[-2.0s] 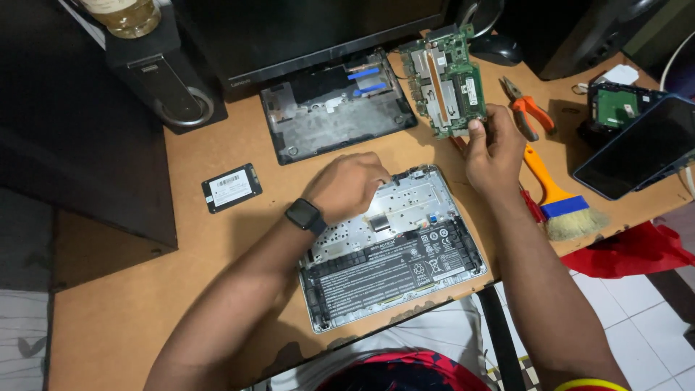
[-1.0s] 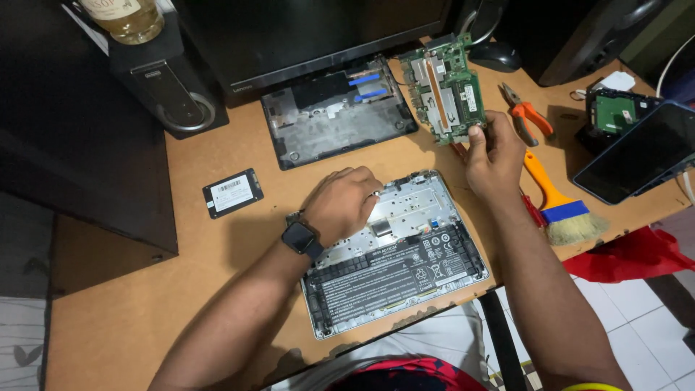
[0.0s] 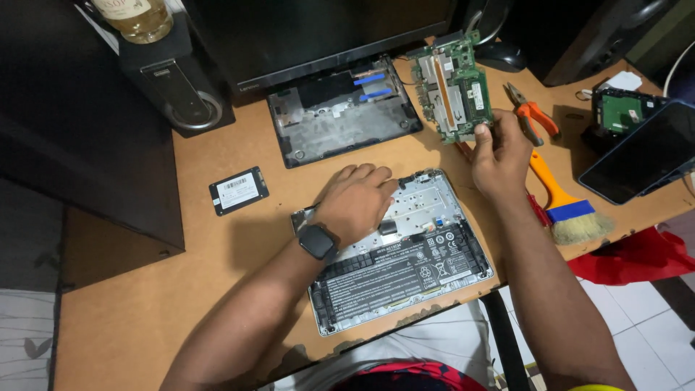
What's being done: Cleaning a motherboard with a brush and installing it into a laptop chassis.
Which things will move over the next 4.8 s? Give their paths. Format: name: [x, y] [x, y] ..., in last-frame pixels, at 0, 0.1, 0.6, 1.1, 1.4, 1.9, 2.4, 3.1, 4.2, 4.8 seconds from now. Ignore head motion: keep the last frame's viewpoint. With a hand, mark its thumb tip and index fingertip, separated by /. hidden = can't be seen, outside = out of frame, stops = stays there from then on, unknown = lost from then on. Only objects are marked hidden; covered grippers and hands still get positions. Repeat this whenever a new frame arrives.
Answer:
left hand: [390, 201]/[392, 188] [389, 200]/[392, 190] [376, 199]/[383, 192] [388, 200]/[388, 194] [387, 201]/[388, 193] [385, 203]/[388, 189] [385, 201]/[385, 194] [389, 206]/[388, 193] [356, 192]/[373, 189] [364, 203]/[370, 200]

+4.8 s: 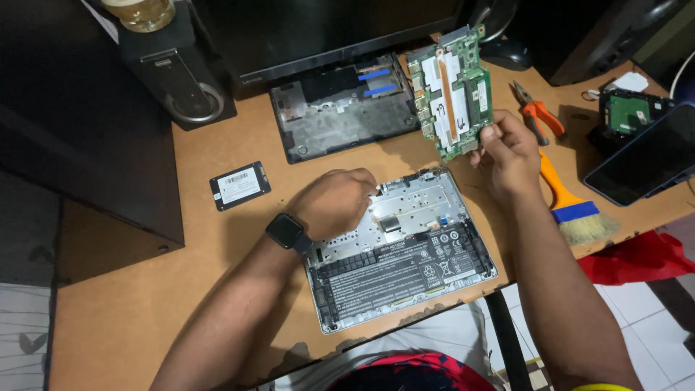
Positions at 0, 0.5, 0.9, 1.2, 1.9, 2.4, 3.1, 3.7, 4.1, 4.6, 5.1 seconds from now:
green laptop motherboard: [452, 93] [434, 106] [433, 108] [435, 108] [435, 103] [437, 106] [425, 137] [425, 151] [418, 151] [413, 145] [416, 151]
left hand: [368, 200]/[373, 197] [363, 197]/[373, 193] [356, 192]/[374, 193] [337, 157]/[368, 150] [345, 194]/[343, 180] [347, 193]/[346, 169] [379, 149]/[392, 134] [374, 165]/[390, 137] [359, 152]/[378, 119] [354, 149]/[362, 121] [360, 154]/[367, 130]
right hand: [484, 128]/[477, 121] [473, 135]/[466, 126] [474, 133]/[466, 127] [476, 130]/[469, 126] [475, 130]/[467, 122] [476, 132]/[470, 123] [476, 136]/[471, 127] [494, 133]/[490, 106] [472, 143]/[471, 130] [461, 148]/[465, 139] [469, 147]/[473, 140]

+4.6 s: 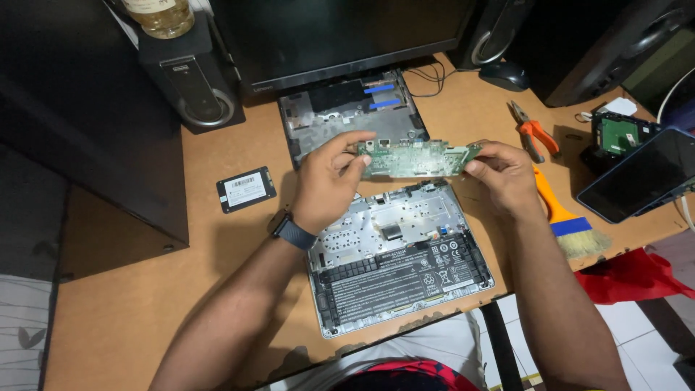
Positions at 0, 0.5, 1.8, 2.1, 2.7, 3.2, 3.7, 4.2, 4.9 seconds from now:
green laptop motherboard: [418, 159] [420, 164] [464, 117] [462, 121] [462, 121] [462, 120] [461, 121] [461, 120] [446, 132]
left hand: [363, 160]/[372, 133] [368, 164]/[376, 142] [387, 226]/[395, 219] [387, 227]/[386, 223] [393, 217]/[399, 205] [421, 239]/[425, 220] [414, 234]/[414, 232] [400, 215]/[400, 214] [390, 210]/[389, 205]
right hand: [463, 163]/[467, 155] [471, 163]/[475, 156] [515, 136]/[514, 135] [511, 133]/[510, 132] [511, 134]/[510, 133] [511, 134]/[509, 133] [511, 134]/[509, 134] [506, 131]/[504, 131] [495, 138]/[492, 134]

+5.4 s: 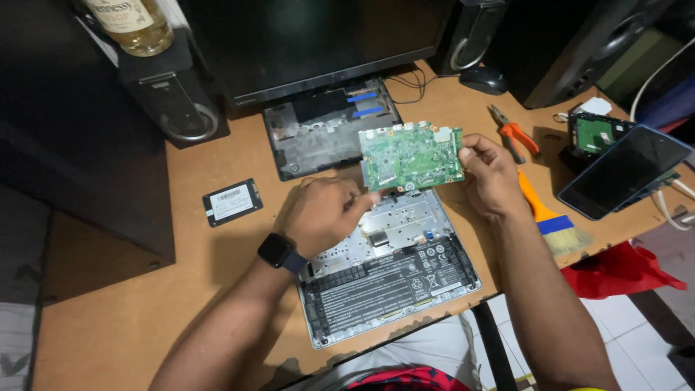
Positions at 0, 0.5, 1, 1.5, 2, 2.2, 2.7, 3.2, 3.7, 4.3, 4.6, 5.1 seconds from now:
green laptop motherboard: [412, 156] [407, 166] [403, 158] [416, 145] [402, 167] [399, 176] [393, 188] [397, 187] [392, 192] [391, 186] stops
left hand: [373, 200]/[352, 212] [357, 189]/[351, 175] [354, 185]/[351, 159] [372, 255]/[367, 244] [362, 259]/[361, 249] [339, 231]/[332, 231] [344, 235]/[343, 217] [377, 262]/[374, 246] [362, 253]/[368, 246] [359, 226]/[352, 205] [350, 220]/[331, 193] [348, 212]/[338, 191]
right hand: [460, 149]/[456, 143] [456, 154]/[454, 148] [455, 151]/[453, 147] [461, 149]/[458, 146] [452, 156]/[451, 151] [447, 163]/[445, 158] [440, 172]/[437, 167] [441, 171]/[437, 167] [436, 176]/[432, 172] [441, 171]/[438, 163] stops

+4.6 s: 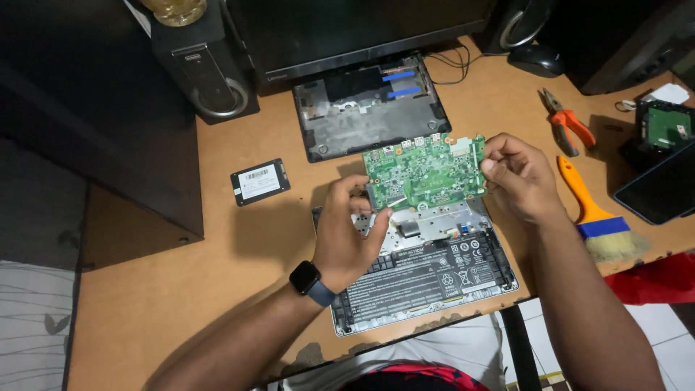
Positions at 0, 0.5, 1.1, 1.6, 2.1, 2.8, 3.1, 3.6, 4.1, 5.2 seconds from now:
green laptop motherboard: [425, 173] [424, 173] [435, 167] [465, 157] [487, 175] [482, 178] stops
left hand: [382, 210]/[363, 180] [381, 202]/[370, 179] [382, 195]/[385, 172] [413, 192]/[408, 195] [428, 223]/[415, 213] [424, 216]/[413, 181] [424, 217]/[421, 182] [426, 220]/[419, 203] [425, 217]/[415, 208] [427, 220]/[423, 203]
right hand: [481, 163]/[480, 155] [484, 165]/[481, 157] [500, 154]/[496, 145] [446, 227]/[463, 207] [450, 238]/[461, 217] [451, 240]/[457, 216] [456, 239]/[456, 217] [463, 228]/[465, 219] [456, 214]/[460, 212] [462, 230]/[460, 225]

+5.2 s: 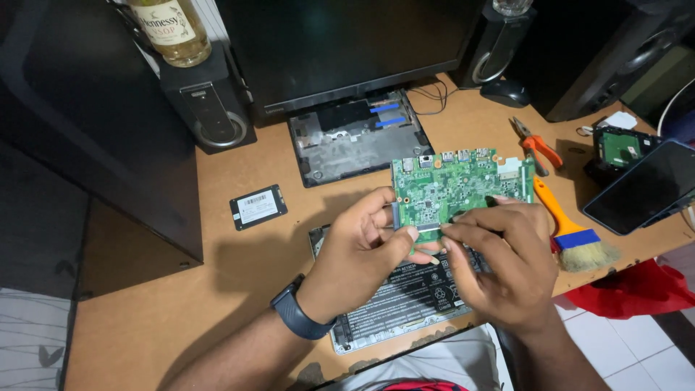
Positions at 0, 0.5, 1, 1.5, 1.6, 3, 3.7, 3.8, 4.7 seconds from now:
green laptop motherboard: [462, 192] [445, 180] [422, 169] [398, 172] [397, 173] [409, 189] [410, 193] stops
left hand: [417, 230]/[413, 216] [401, 213]/[385, 183] [383, 197]/[375, 202] [361, 198]/[361, 174] [361, 197]/[361, 173] [375, 216]/[369, 194] [378, 220]/[364, 198] [377, 223]/[366, 200] [382, 219]/[365, 199]
right hand: [448, 238]/[446, 234] [480, 253]/[481, 251] [433, 274]/[431, 257] [425, 262]/[425, 241] [424, 262]/[422, 241] [406, 249]/[401, 238] [412, 242]/[408, 232] [412, 237]/[409, 228] [410, 235]/[408, 216]

